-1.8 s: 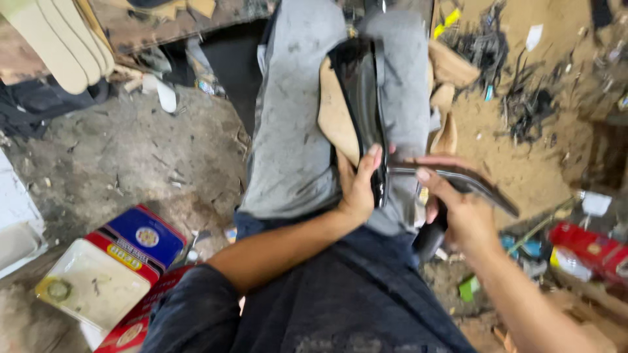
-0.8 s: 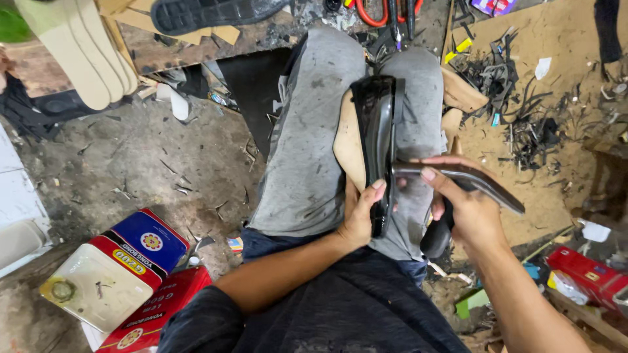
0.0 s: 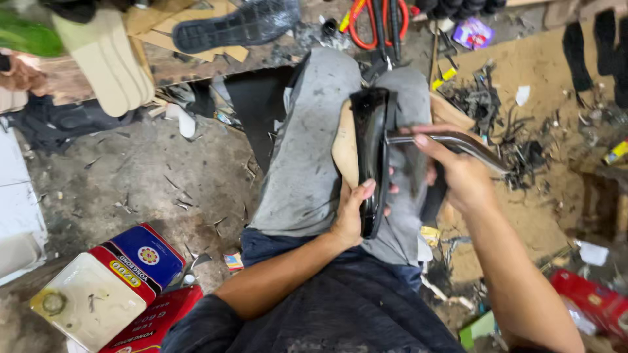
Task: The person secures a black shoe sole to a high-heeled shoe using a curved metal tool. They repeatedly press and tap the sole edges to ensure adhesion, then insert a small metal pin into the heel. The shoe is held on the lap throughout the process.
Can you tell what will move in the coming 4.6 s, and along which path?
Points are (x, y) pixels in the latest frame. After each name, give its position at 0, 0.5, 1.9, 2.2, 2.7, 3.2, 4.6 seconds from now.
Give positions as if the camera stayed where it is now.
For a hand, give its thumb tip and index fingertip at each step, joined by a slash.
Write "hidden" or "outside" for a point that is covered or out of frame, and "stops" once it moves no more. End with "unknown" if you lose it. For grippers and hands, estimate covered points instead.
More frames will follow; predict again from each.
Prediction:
glossy black shoe on a wooden last: (365, 157) (372, 184) (426, 136) (425, 157) (378, 175) (383, 177) (373, 202)
curved metal hammer with black handle: (446, 145) (443, 160) (385, 250) (385, 250) (385, 250) (385, 250) (423, 203)
left hand: (366, 181)/(374, 159) (368, 205)/(380, 188) (427, 157)/(430, 136) (402, 172)/(409, 116) (380, 196)/(366, 153) (387, 194)/(386, 165) (387, 168)/(390, 163)
right hand: (422, 139)/(419, 129) (424, 174)/(423, 163) (473, 109)/(461, 96) (470, 177)/(484, 114) (391, 199)/(382, 145) (393, 197)/(380, 159) (420, 202)/(415, 193)

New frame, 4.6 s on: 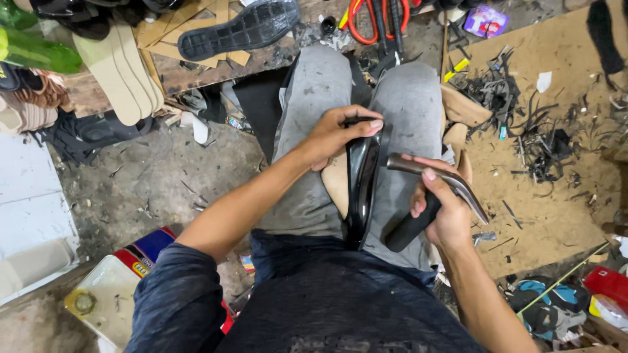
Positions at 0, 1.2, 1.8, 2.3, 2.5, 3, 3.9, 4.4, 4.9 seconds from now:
glossy black shoe on a wooden last: (357, 181) (350, 108) (360, 163) (408, 167) (412, 181) (410, 193) (384, 205) (378, 188) (379, 189)
curved metal hammer with black handle: (437, 183) (436, 155) (426, 151) (442, 178) (471, 185) (468, 191) (459, 229) (450, 242) (452, 234)
left hand: (374, 127)/(380, 120) (366, 75)/(366, 72) (366, 106)/(374, 108) (415, 148)/(410, 150) (422, 169)/(419, 165) (418, 188)/(416, 182) (376, 202)/(390, 198) (375, 201)/(376, 191) (380, 207)/(375, 187)
right hand: (428, 174)/(419, 162) (400, 73)/(398, 71) (428, 138)/(419, 126) (468, 196)/(460, 176) (476, 205)/(477, 187) (477, 215)/(471, 194) (458, 254)/(447, 241) (433, 250)/(429, 239) (431, 236)/(429, 227)

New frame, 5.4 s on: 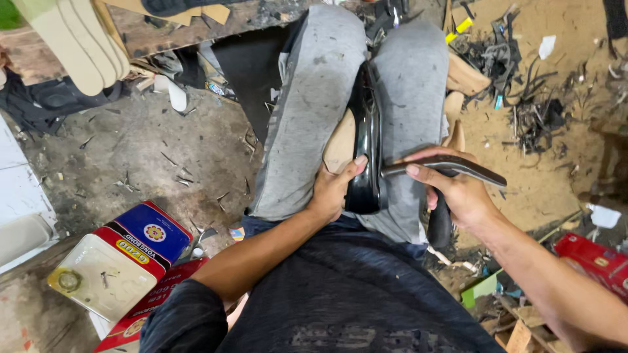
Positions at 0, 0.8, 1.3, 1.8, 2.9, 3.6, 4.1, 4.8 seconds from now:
glossy black shoe on a wooden last: (359, 142) (366, 140) (365, 143) (363, 137) (368, 139) (394, 120) (410, 55) (405, 22)
curved metal hammer with black handle: (444, 170) (443, 126) (454, 87) (460, 109) (498, 128) (464, 184) (557, 133) (618, 166)
left hand: (360, 164)/(355, 142) (365, 160)/(360, 141) (363, 160)/(357, 143) (365, 166)/(358, 155) (368, 162)/(367, 146) (379, 167)/(370, 124) (326, 32)/(331, 15) outside
right hand: (412, 171)/(410, 161) (415, 116)/(418, 109) (401, 108)/(403, 94) (423, 109)/(423, 99) (433, 111)/(449, 98) (441, 193)/(460, 175) (505, 158)/(522, 157) (525, 133)/(518, 128)

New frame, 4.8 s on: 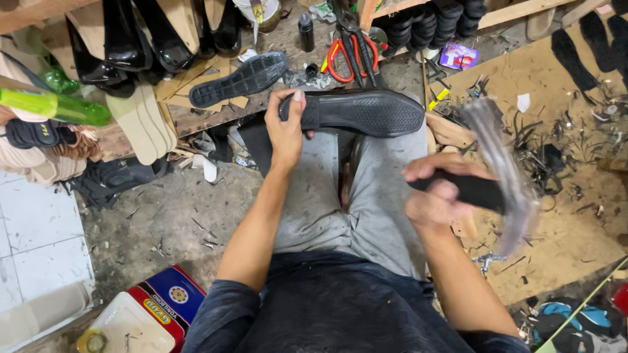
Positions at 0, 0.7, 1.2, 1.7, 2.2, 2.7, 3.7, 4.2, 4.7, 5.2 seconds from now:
glossy black shoe on a wooden last: (355, 112) (358, 108) (356, 103) (359, 101) (363, 100) (359, 98) (355, 121) (385, 190) (339, 200) (331, 183)
curved metal hammer with black handle: (496, 186) (399, 159) (428, 126) (452, 139) (425, 154) (356, 115) (381, 259) stops
left hand: (298, 96)/(298, 94) (305, 88)/(304, 89) (305, 80)/(304, 83) (307, 74)/(310, 76) (291, 70)/(313, 76) (285, 70)/(298, 68) (266, 94)/(305, 82) (334, 163)/(365, 167) (333, 164)/(336, 151) (293, 132)/(292, 116)
right hand: (427, 171)/(423, 168) (369, 159)/(373, 152) (412, 151)/(414, 150) (440, 151)/(436, 165) (380, 154)/(390, 143) (338, 139)/(345, 139) (447, 192)/(442, 200) (423, 181)/(386, 180) (330, 244)/(360, 182) (337, 205)/(351, 169)

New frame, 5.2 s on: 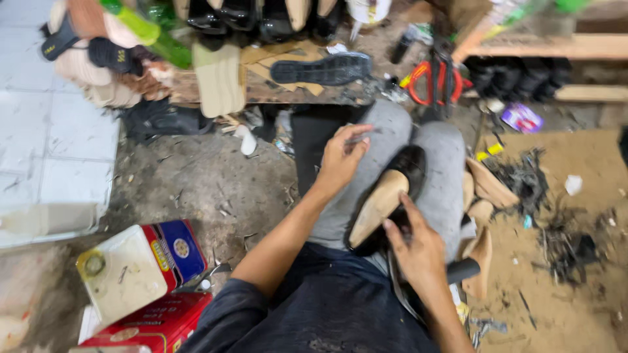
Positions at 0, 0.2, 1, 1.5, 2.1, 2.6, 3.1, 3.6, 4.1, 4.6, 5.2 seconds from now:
glossy black shoe on a wooden last: (387, 200) (386, 196) (386, 196) (386, 196) (394, 205) (394, 192) (403, 194) (409, 213) (405, 216) (395, 206) (400, 200)
small dark bottle: (402, 46) (402, 46) (402, 46) (402, 46) (402, 46) (402, 46) (402, 46) (402, 46) (402, 46) (402, 46) (410, 77)
small pale pin-like piece: hidden hidden hidden (406, 159) (440, 203) (440, 208) (453, 217) (422, 229) (436, 221) (445, 211) (452, 198)
left hand: (365, 141)/(369, 127) (317, 110)/(318, 99) (269, 47)/(272, 57) (395, 160)/(404, 164) (391, 206)/(392, 176) (382, 187)/(389, 159) (386, 183)/(395, 161) (420, 218)/(406, 179) (423, 229)/(412, 183) (418, 153)/(408, 124) (424, 85)/(431, 57)
right hand: (385, 222)/(408, 193) (403, 213)/(412, 194) (430, 188)/(430, 183) (415, 158)/(416, 158) (443, 203)/(447, 201) (442, 210)/(445, 207) (455, 219)/(459, 218) (419, 227)/(418, 224) (440, 225)/(443, 220) (449, 214)/(450, 208) (456, 197)/(458, 195)

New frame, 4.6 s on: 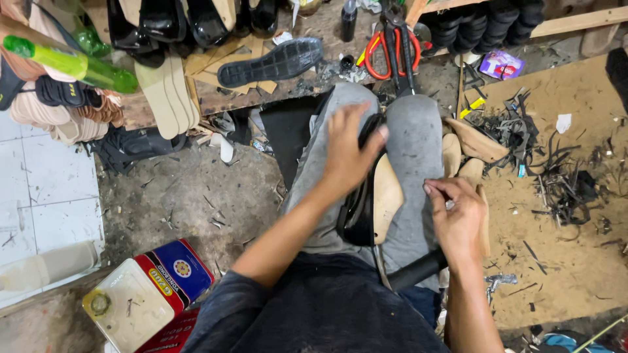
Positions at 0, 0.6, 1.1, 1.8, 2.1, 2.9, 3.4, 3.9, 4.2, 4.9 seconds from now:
small dark bottle: (348, 22) (358, 44) (372, 109) (385, 109) (387, 109) (391, 108) (393, 107) (361, 57) (346, 18) (350, 26)
small pale pin-like piece: (427, 186) (433, 169) (407, 120) (408, 121) (408, 122) (408, 121) (408, 120) (419, 115) (412, 118) (414, 122)
left hand: (383, 128)/(365, 97) (374, 49)/(373, 13) (368, 117)/(382, 92) (379, 113)/(400, 95) (383, 116)/(402, 98) (384, 114)/(402, 98) (385, 113)/(403, 98) (374, 67)/(371, 39) (365, 19)/outside (381, 117)/(373, 82)
right hand: (431, 188)/(432, 181) (437, 167)/(439, 164) (417, 124)/(412, 121) (417, 124)/(409, 120) (417, 125)/(409, 121) (417, 125)/(409, 121) (417, 125)/(410, 121) (424, 121)/(420, 117) (419, 123)/(416, 116) (422, 126)/(420, 122)

